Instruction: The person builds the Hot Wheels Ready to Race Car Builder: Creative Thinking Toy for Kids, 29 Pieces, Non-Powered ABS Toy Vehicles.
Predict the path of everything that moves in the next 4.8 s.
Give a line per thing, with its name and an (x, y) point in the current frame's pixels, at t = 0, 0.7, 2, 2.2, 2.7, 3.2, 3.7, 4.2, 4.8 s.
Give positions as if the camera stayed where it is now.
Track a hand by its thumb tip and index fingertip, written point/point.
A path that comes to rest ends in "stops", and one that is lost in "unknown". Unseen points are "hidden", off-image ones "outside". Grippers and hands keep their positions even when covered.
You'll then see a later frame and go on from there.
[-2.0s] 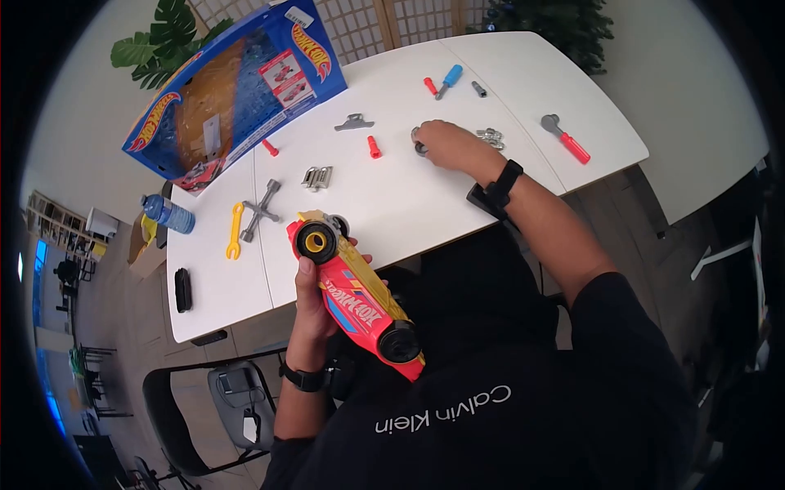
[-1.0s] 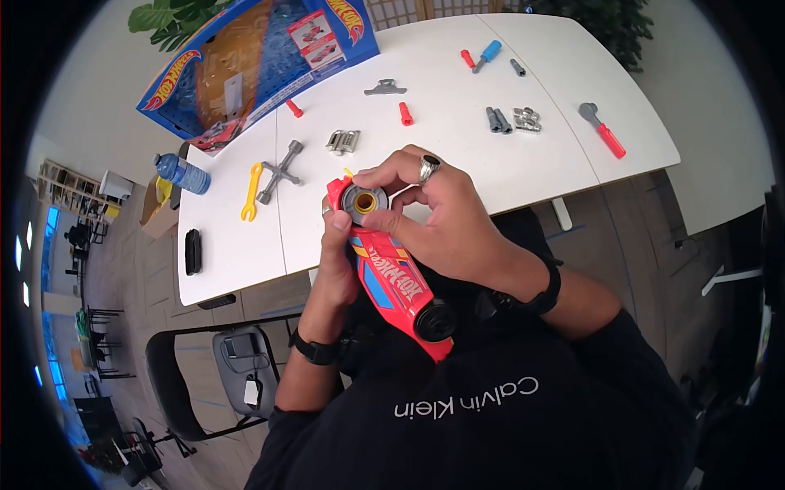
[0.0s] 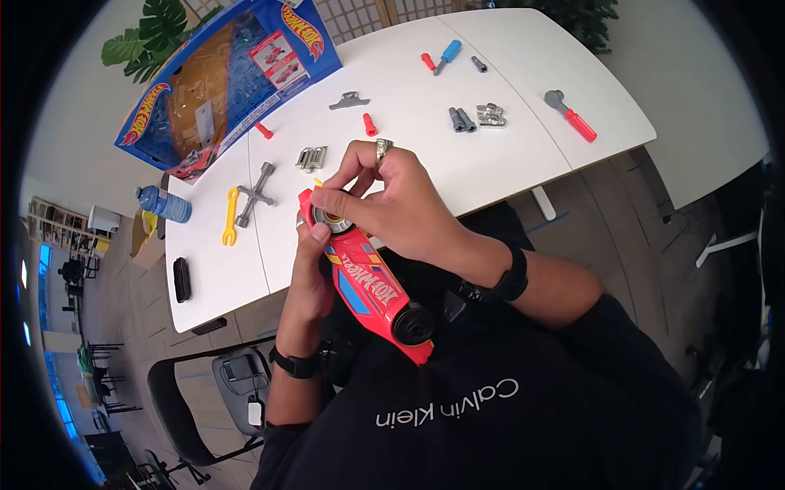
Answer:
red and yellow toy car: (364, 277) (360, 282) (353, 273) (358, 270) (363, 270) (365, 272) (370, 274) (381, 274) (381, 277)
gray wheel hub ring: (334, 212) (322, 217) (317, 209) (326, 205) (342, 200) (345, 199) (349, 202) (352, 203) hidden
gray plastic bolt: (455, 119) (455, 119) (429, 120) (365, 147) (288, 213) (301, 210) (297, 216) hidden hidden
left hand: (311, 221)/(336, 193) (292, 205)/(336, 192) (292, 220)/(321, 205) (302, 215)/(319, 206) (333, 213)/(314, 192) (336, 213)/(313, 192) (341, 216)/(319, 193) (351, 215)/(330, 193) (354, 214)/(328, 194)
right hand: (316, 200)/(334, 192) (322, 232)/(328, 198) (444, 129)/(440, 124) (401, 138)/(397, 137) (352, 195)/(331, 191) (363, 205)/(363, 181) (356, 204)/(341, 196) (382, 219)/(354, 206) (385, 200)/(361, 191)

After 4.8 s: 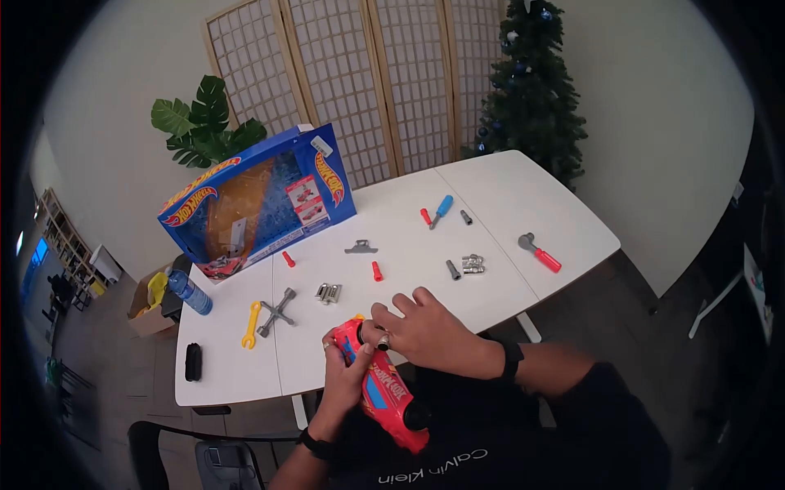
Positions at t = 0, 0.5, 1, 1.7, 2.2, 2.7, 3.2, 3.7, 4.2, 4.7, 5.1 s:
red and yellow toy car: (384, 387) (383, 386) (293, 363) (314, 372) (311, 351) (373, 320) (380, 333) (380, 328) stops
gray wheel hub ring: hidden hidden (231, 347) (250, 356) (284, 326) (316, 299) hidden hidden hidden hidden hidden
gray plastic bolt: hidden hidden (227, 350) (247, 357) (282, 325) (316, 296) hidden hidden hidden hidden hidden
chrome engine block with two holes: (472, 265) (472, 265) (472, 265) (472, 265) (472, 265) (472, 265) (472, 265) (472, 260) (436, 283) (404, 311) (404, 312)
left hand: (368, 341)/(347, 324) (363, 338)/(349, 328) (218, 363)/(247, 304) (234, 355)/(291, 304) (232, 337)/(269, 313) (311, 341)/(306, 334) (330, 348)/(329, 342) (318, 337)/(302, 325) (390, 350)/(362, 303) (390, 351)/(362, 302) (297, 289)/(295, 273)
right hand: (391, 333)/(376, 325) (387, 329)/(380, 327) (381, 414)/(367, 356) (377, 383)/(351, 398) (371, 390)/(361, 352) (425, 292)/(421, 294) (415, 308)/(426, 311) (470, 263)/(470, 250) (439, 291)/(427, 265) (411, 324)/(395, 300) (466, 274)/(474, 256)

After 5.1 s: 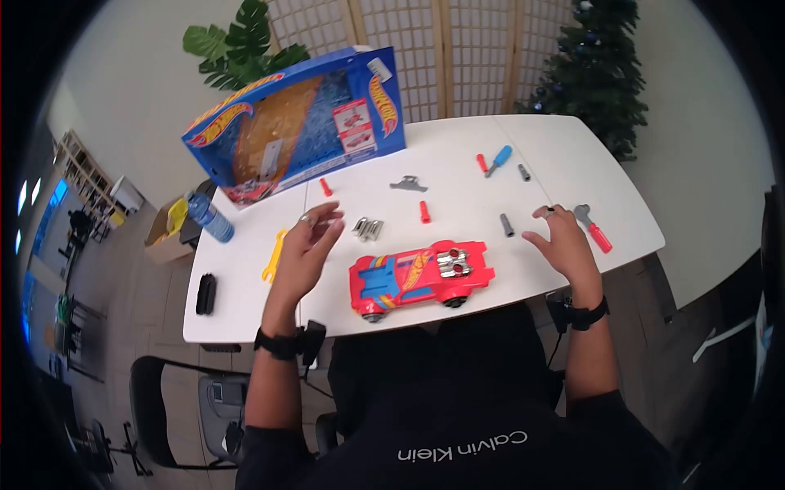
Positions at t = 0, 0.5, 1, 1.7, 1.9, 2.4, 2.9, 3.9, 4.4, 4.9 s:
gray plastic bolt: (507, 225) (507, 224) (467, 237) (454, 251) (457, 256) (454, 255) hidden hidden (455, 242) (455, 242)
gray plastic bolt: (524, 171) (524, 171) (524, 171) (524, 171) (524, 171) (524, 171) (524, 171) (524, 171) (524, 171) (484, 197)
left hand: (338, 221)/(336, 203) (463, 292)/(450, 246) (449, 290)/(454, 267) (448, 290)/(451, 272) (449, 291)/(451, 272) (449, 289)/(448, 272) (449, 288)/(447, 273) (450, 278)/(447, 264) (450, 277)/(444, 260) (449, 272)/(439, 254)
right hand: (525, 233)/(535, 215) (510, 229)/(521, 217) (481, 236)/(473, 228) (456, 252)/(454, 246) (458, 239)/(462, 233) (460, 255)/(455, 250) (464, 259)/(459, 252) (455, 252)/(455, 242) (518, 168)/(529, 159) (492, 197)/(493, 189)

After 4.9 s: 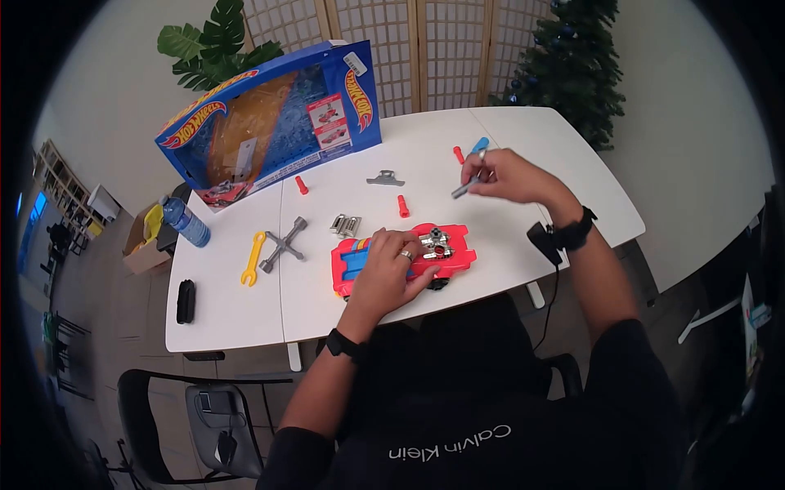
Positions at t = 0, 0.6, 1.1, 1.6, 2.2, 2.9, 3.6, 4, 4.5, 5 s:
gray plastic bolt: (464, 189) (434, 250) hidden hidden (448, 249) hidden hidden hidden hidden hidden
right hand: (473, 188)/(473, 180) (450, 247)/(448, 241) (448, 238)/(447, 229) (438, 252)/(441, 241) (451, 246)/(442, 240) (450, 245)/(443, 241) (453, 251)/(454, 248) (445, 258)/(446, 253) (452, 248)/(453, 243) (454, 251)/(453, 246)

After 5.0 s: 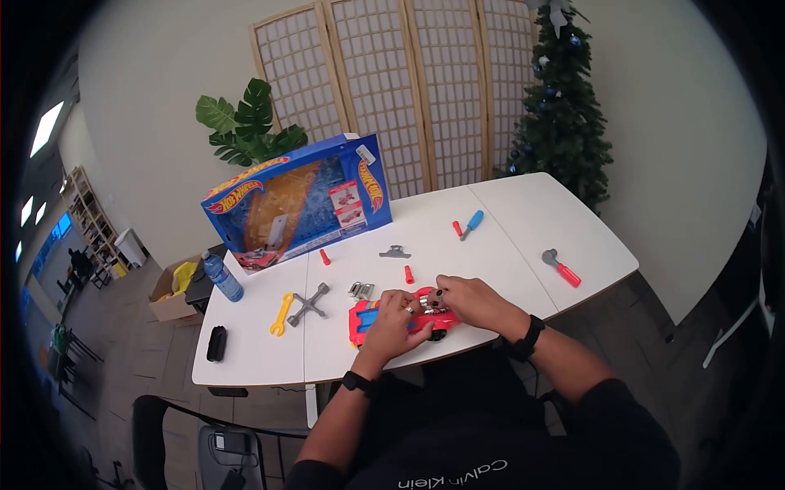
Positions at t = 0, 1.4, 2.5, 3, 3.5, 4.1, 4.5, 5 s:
chrome ribbed exhaust piece: (361, 290) (361, 290) (361, 287) (342, 245) (365, 312) stops
left hand: (430, 321)/(418, 311) (430, 319)/(417, 308) (343, 288)/(373, 281) (348, 258)/(345, 245) (376, 323)/(362, 302) stops
right hand: (445, 304)/(445, 300) (445, 299)/(433, 295) (479, 295)/(485, 284) (488, 289)/(496, 279) (443, 332)/(444, 290) (442, 334)/(441, 296) stops

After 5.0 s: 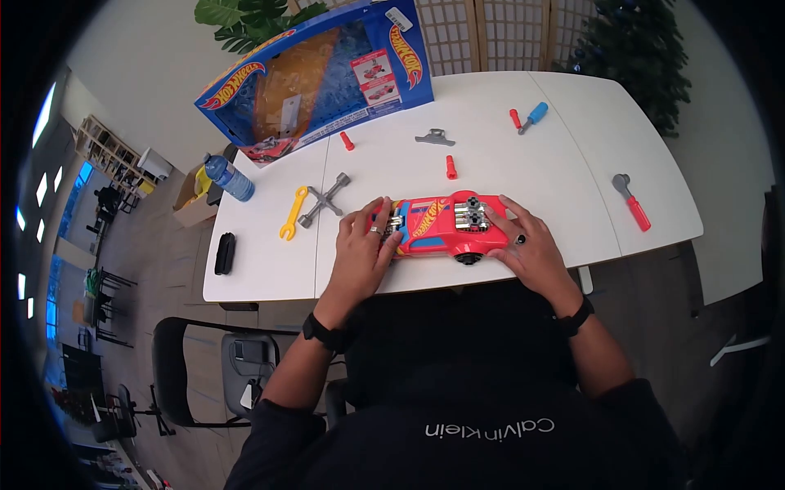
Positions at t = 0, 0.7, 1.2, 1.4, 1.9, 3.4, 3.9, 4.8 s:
red and yellow toy car: (437, 224) (437, 226) (438, 222) (437, 220) (448, 216) (425, 220) (527, 205) (529, 218)
chrome engine block with two holes: (471, 216) (471, 214) (471, 212) (473, 209) (486, 203) hidden hidden hidden
gray plastic bolt: (473, 202) (474, 203) (475, 201) (477, 197) (488, 191) hidden hidden hidden
gray plastic bolt: (476, 217) (477, 218) (478, 215) (480, 212) (492, 204) hidden hidden hidden
chrome ribbed exhaust piece: (392, 224) (390, 224) (390, 222) (393, 221) (404, 217) (382, 223) (496, 199) (516, 227)
left hand: (397, 232)/(388, 198) (402, 251)/(379, 204) (362, 235)/(368, 232) (365, 237)/(372, 231) (372, 239)/(378, 233) (319, 253)/(328, 267) (336, 262)/(325, 275) (334, 265)/(325, 276)
right hand: (487, 254)/(488, 210) (489, 252)/(490, 206) (502, 241)/(504, 229) (501, 245)/(508, 199) (504, 231)/(513, 195) (425, 237)/(412, 213) (539, 219)/(529, 190) (526, 211)/(543, 204)

